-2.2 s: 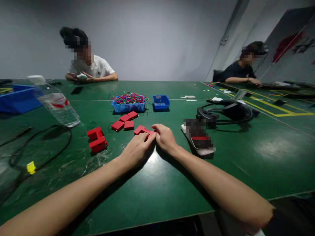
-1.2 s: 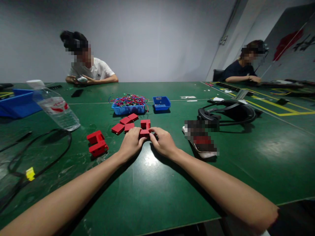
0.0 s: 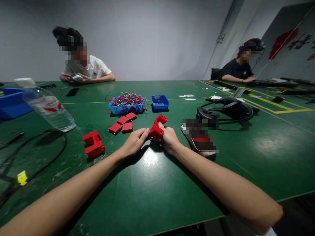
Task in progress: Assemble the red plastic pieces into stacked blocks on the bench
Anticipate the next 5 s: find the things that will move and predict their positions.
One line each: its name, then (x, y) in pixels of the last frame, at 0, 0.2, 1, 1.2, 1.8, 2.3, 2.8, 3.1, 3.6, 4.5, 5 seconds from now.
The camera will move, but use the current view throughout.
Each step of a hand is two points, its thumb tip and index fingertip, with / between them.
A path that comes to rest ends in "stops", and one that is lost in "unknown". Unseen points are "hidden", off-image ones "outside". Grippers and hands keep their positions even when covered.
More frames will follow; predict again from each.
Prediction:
red U-shaped plastic block: (157, 127) (152, 132) (154, 128) (153, 129) stops
left hand: (150, 130)/(149, 140) (149, 130)/(150, 139) (154, 125)/(155, 131) (151, 126)/(151, 134) (151, 127)/(151, 134) (150, 127)/(151, 134) (150, 127)/(151, 135) (150, 127)/(150, 135) (150, 127)/(150, 135) (152, 127)/(152, 133) (153, 127)/(152, 136)
right hand: (156, 121)/(157, 128) (149, 130)/(148, 131) (156, 125)/(152, 122) (155, 126)/(151, 123) (154, 126)/(150, 124) (154, 127)/(149, 124) (154, 127)/(149, 124) (154, 127)/(149, 124) stops

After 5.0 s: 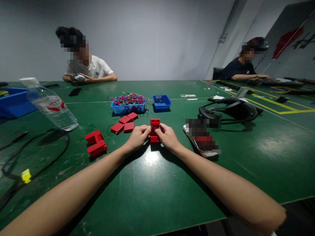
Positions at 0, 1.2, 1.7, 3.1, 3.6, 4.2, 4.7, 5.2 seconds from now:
red U-shaped plastic block: (155, 130) (155, 122) (156, 122) (150, 125) (153, 120) (155, 120) (153, 125) (151, 122)
left hand: (155, 127)/(154, 136) (154, 129)/(149, 119) (153, 130)/(150, 118) (154, 130)/(147, 119) (149, 123)/(149, 119) (151, 124)/(152, 123) (154, 129)/(154, 125) (148, 126)/(145, 118)
right hand: (154, 129)/(151, 125) (159, 121)/(162, 118) (161, 119)/(161, 119) (153, 130)/(152, 129) (158, 123)/(160, 119) (161, 121)/(164, 115) (153, 133)/(159, 117) (156, 130)/(157, 119)

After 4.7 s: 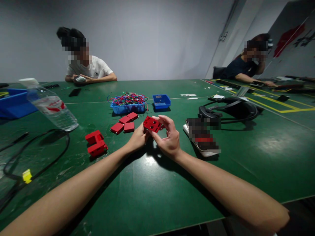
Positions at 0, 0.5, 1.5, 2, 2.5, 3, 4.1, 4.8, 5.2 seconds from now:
red U-shaped plastic block: (153, 125) (151, 121) (150, 127) (155, 125) (159, 127) (156, 130) stops
left hand: (154, 129)/(154, 125) (148, 125)/(145, 118) (141, 121)/(141, 116) (154, 130)/(149, 118) (159, 137)/(157, 125) (153, 127)/(156, 131) (152, 127)/(157, 129) (152, 127)/(156, 128) (151, 126)/(154, 129)
right hand: (153, 132)/(158, 116) (156, 130)/(156, 119) (156, 132)/(157, 117) (159, 127)/(158, 122) (159, 124)/(159, 118) (155, 128)/(156, 117) stops

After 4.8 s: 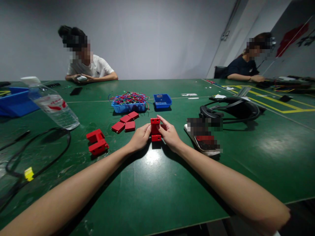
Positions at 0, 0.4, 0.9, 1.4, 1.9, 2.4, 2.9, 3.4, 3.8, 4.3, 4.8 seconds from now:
flat red plastic plate: (130, 125) (130, 125) (129, 125) (140, 126) (151, 128) (152, 128) (157, 128) (161, 127) (166, 122) (168, 124) (164, 123)
left hand: (153, 125)/(158, 127) (152, 125)/(155, 128) (151, 130)/(144, 122) (152, 132)/(152, 121) (152, 134)/(151, 125) (157, 143)/(155, 116) (160, 144)/(154, 120) (158, 141)/(152, 119) (160, 143)/(153, 119) stops
right hand: (155, 125)/(155, 115) (156, 127)/(157, 116) (160, 124)/(161, 116) (160, 125)/(161, 117) (160, 125)/(160, 118) (159, 126)/(159, 118) (159, 126)/(154, 121) (158, 130)/(158, 121) (162, 124)/(164, 116) (175, 116)/(168, 122) (171, 114)/(165, 121)

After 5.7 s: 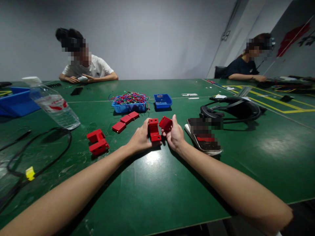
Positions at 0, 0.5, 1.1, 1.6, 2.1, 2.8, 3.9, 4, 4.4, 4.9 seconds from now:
right hand: (174, 113)/(166, 121) (173, 116)/(168, 120) (162, 121)/(168, 117) (173, 112)/(164, 123) (172, 113)/(164, 123) (177, 112)/(165, 124) (173, 114)/(167, 121) (168, 115)/(167, 120) (161, 119)/(165, 123) (160, 125)/(162, 118)

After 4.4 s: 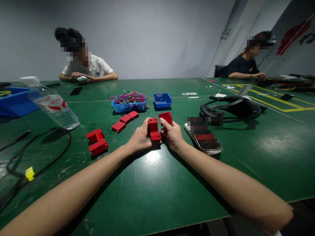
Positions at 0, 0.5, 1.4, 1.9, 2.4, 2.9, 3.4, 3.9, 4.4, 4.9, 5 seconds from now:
flat red plastic plate: (166, 118) (164, 120) (167, 124) (163, 124) (161, 125) (158, 128) (156, 128) stops
left hand: (160, 143)/(154, 118) (161, 143)/(155, 118) (159, 141)/(154, 120) (158, 141)/(155, 122) (156, 139)/(152, 118) (152, 138)/(151, 116) (158, 138)/(152, 117) (156, 135)/(151, 116) stops
right hand: (160, 118)/(164, 122) (160, 124)/(161, 117) (159, 123)/(163, 118) (159, 129)/(163, 117) (158, 128)/(158, 116) (154, 129)/(154, 122) (156, 127)/(152, 123) (154, 129)/(151, 123) (153, 130)/(150, 123) (155, 127)/(151, 121) (155, 125)/(153, 119)

